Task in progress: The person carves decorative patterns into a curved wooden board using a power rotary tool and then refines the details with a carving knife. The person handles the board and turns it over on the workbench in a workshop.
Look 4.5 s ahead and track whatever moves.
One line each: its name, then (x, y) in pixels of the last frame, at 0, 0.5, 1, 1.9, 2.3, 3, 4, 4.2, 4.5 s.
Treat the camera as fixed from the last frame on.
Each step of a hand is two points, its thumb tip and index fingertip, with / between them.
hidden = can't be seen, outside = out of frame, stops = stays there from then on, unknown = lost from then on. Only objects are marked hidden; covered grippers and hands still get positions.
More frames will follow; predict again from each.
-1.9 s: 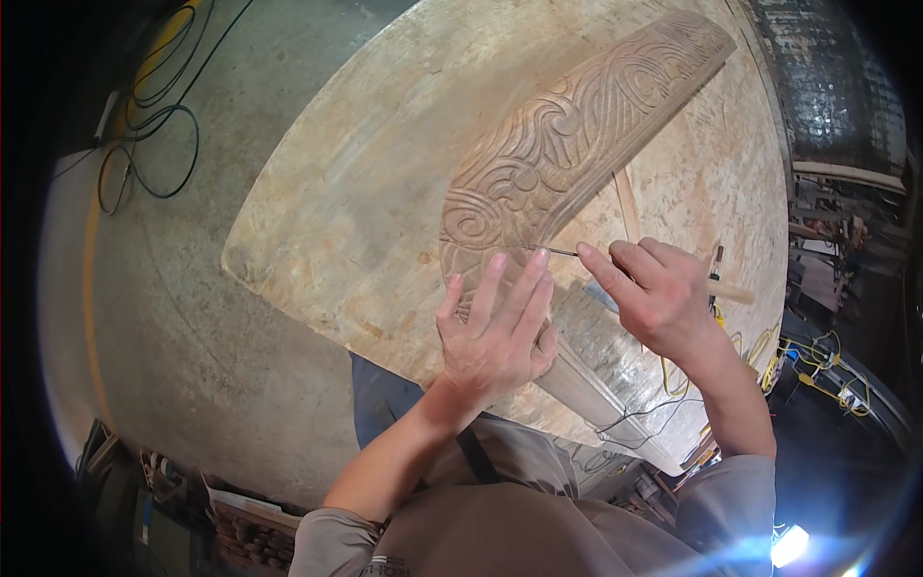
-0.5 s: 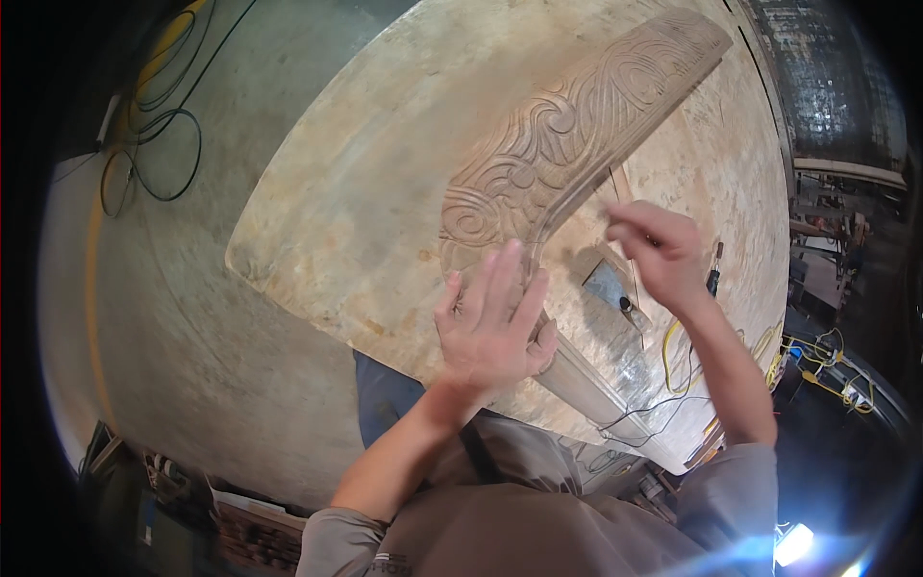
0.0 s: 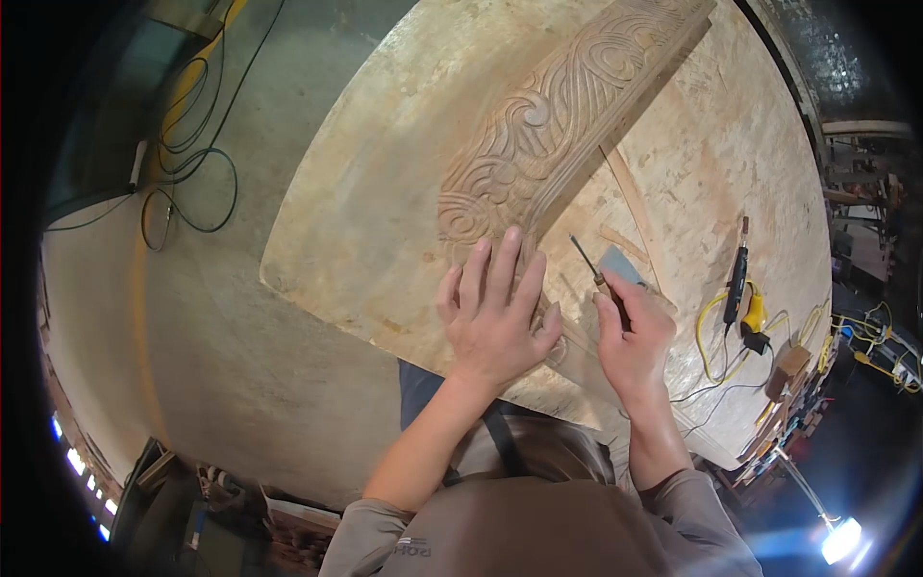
wood-handled carving chisel: (617, 306) (607, 307) (596, 309) (536, 407) (489, 382) (474, 363) (474, 361) (473, 367) (433, 356)
left hand: (546, 303)/(535, 259) (532, 310)/(534, 266) (519, 309)/(497, 267) (463, 257)/(468, 236) (452, 270)/(494, 242) (445, 275)/(495, 260) (447, 275)/(494, 258) stops
right hand: (601, 295)/(603, 272) (580, 294)/(571, 262) (578, 307)/(571, 281) (511, 365)/(522, 334) (495, 314)/(509, 307) (481, 297)/(497, 293) (481, 293)/(493, 294) (480, 288)/(492, 284) (469, 279)/(476, 281)

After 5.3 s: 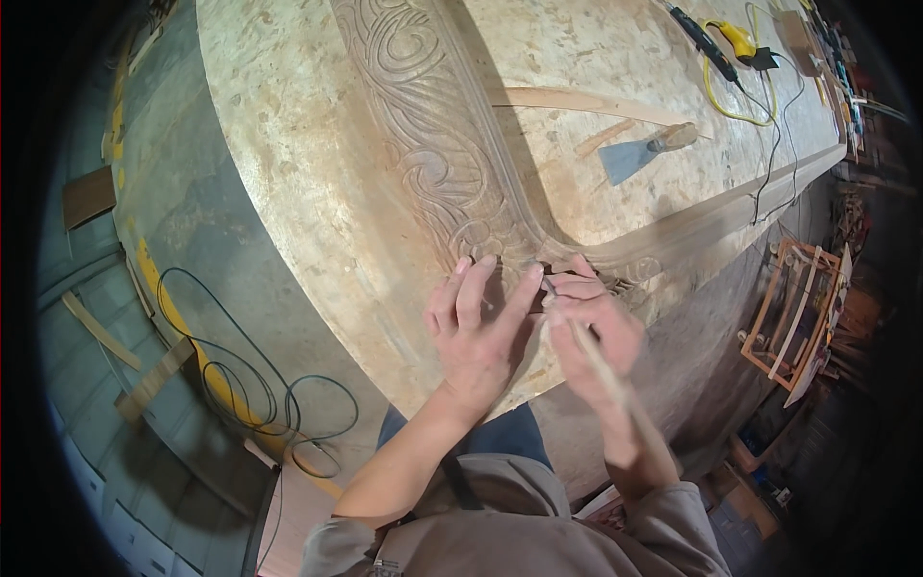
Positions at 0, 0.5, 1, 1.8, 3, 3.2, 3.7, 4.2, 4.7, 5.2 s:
wood-handled carving chisel: (600, 364) (613, 363) (613, 364) (565, 377) (608, 367) (573, 381) (649, 356) (670, 338) (566, 107) (514, 109)
left hand: (529, 311)/(538, 277) (527, 310)/(538, 279) (551, 350)/(561, 324) (652, 468)/(605, 453) (465, 206)/(480, 155) (463, 207)/(481, 156) (502, 218)/(486, 152) (560, 352)/(548, 355) (552, 287)/(500, 278) (559, 287)/(486, 276)
right hand: (551, 311)/(558, 311) (561, 307)/(571, 307) (559, 308)/(567, 305) (540, 315)/(546, 318) (561, 301)/(562, 297) (544, 304)/(542, 301) (590, 301)/(597, 290) (578, 366)/(586, 336) (575, 53)/(548, 94) (503, 87)/(497, 140)

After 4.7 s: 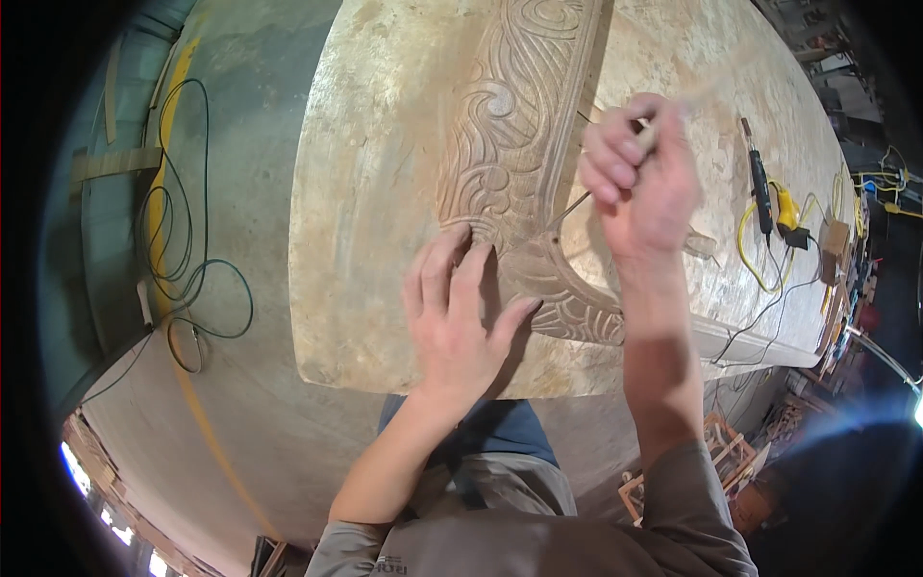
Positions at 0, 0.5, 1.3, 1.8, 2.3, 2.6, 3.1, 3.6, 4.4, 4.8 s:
wood-handled carving chisel: (649, 134) (617, 99) (561, 83) (599, 97) (633, 119) (635, 113) (641, 119) (625, 114) (639, 118) (651, 133)
left hand: (521, 295)/(486, 248) (527, 299)/(473, 238) (526, 300)/(476, 232) stops
right hand: (683, 101)/(644, 114) (622, 78)/(584, 114) (541, 76)/(533, 134) (571, 74)/(567, 145) (629, 95)/(612, 147) (643, 90)/(611, 138) (627, 115)/(596, 164) (621, 88)/(612, 148) (634, 109)/(605, 164) (635, 128)/(607, 168)

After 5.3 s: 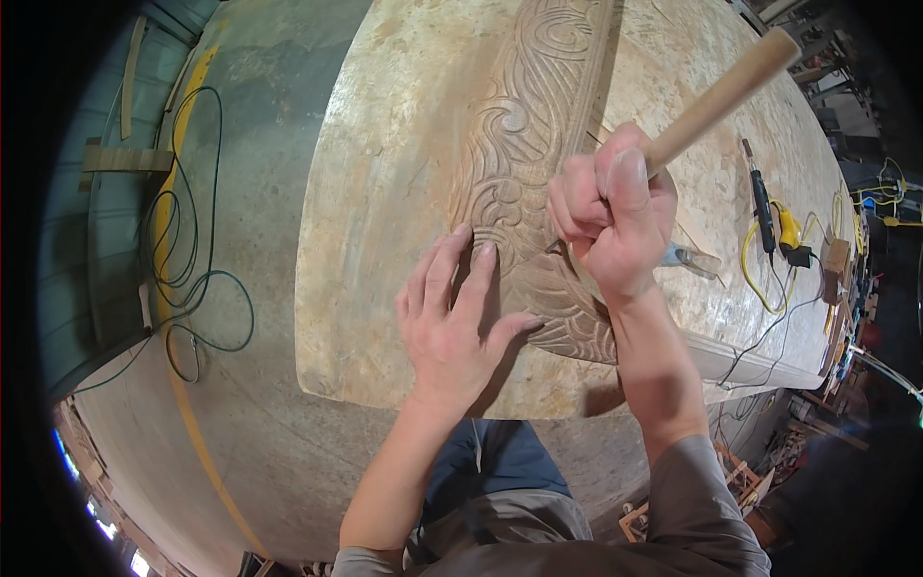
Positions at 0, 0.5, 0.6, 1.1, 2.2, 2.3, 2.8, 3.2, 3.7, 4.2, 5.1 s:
wood-handled carving chisel: (663, 147) (632, 166) (673, 144) (644, 128) (658, 148) (720, 239) (685, 361) (688, 276) (665, 240) (664, 214) (655, 191)
left hand: (531, 316)/(486, 244) (524, 314)/(487, 246) (524, 312)/(496, 246) (517, 326)/(504, 278) (526, 324)/(513, 272) (529, 324)/(523, 274) (592, 362)/(590, 307) (611, 315)/(593, 261) (597, 289)/(565, 245) (595, 285)/(562, 240) (599, 284)/(567, 238)
right hand: (642, 152)/(610, 194) (643, 107)/(634, 148) (679, 111)/(665, 149) (632, 114)/(609, 168) (655, 129)/(636, 178) (727, 202)/(683, 209) (640, 344)/(631, 341) (643, 265)/(632, 259) (608, 246)/(605, 233) (595, 235)/(594, 228) (589, 217)/(586, 214)

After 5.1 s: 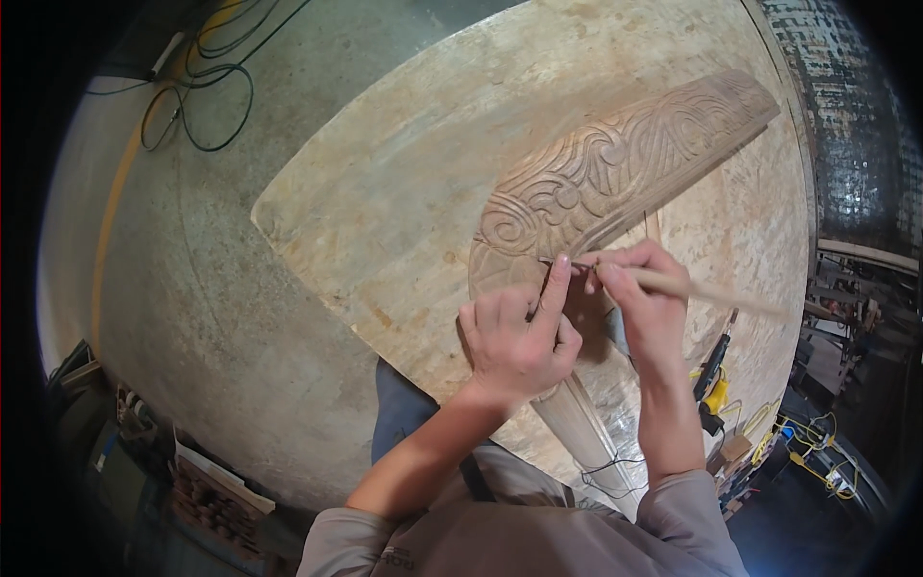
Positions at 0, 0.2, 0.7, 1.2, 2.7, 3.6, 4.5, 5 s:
wood-handled carving chisel: (666, 284) (676, 278) (581, 406) (517, 391) (507, 388) (430, 359) (468, 378) (436, 351)
left hand: (558, 321)/(566, 266) (554, 315)/(561, 254) (537, 327)/(557, 293) (488, 332)/(529, 294) (479, 316)/(522, 287) (464, 275)/(515, 263) (463, 277)/(513, 270) (467, 273)/(519, 261)
right hand: (603, 264)/(601, 260) (595, 266)/(593, 261) (553, 363)/(563, 342) (516, 353)/(530, 334) (506, 340)/(518, 332) (477, 291)/(480, 296) (490, 315)/(501, 316) (465, 300)/(481, 302)

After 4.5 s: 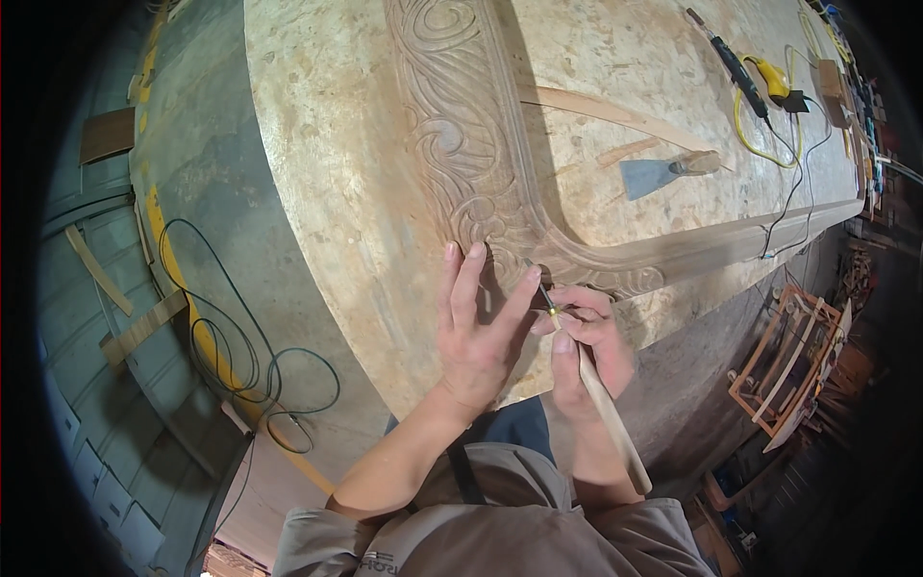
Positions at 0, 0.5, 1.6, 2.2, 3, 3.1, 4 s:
wood-handled carving chisel: (590, 378) (559, 381) (647, 337) (693, 348) (585, 430) (582, 430) (587, 359)
curved carved wooden board: (485, 192) (485, 192) (460, 232) (490, 272) (481, 291) stops
left hand: (525, 304)/(535, 273) (522, 304)/(530, 266) (533, 357)/(513, 312) (538, 314)/(547, 289) (517, 349)/(525, 290) unknown
right hand: (558, 328)/(563, 320) (537, 336)/(546, 324) (653, 296)/(676, 286) (711, 313)/(710, 274) (560, 389)/(567, 389) (558, 391)/(563, 391) (552, 374)/(582, 324)

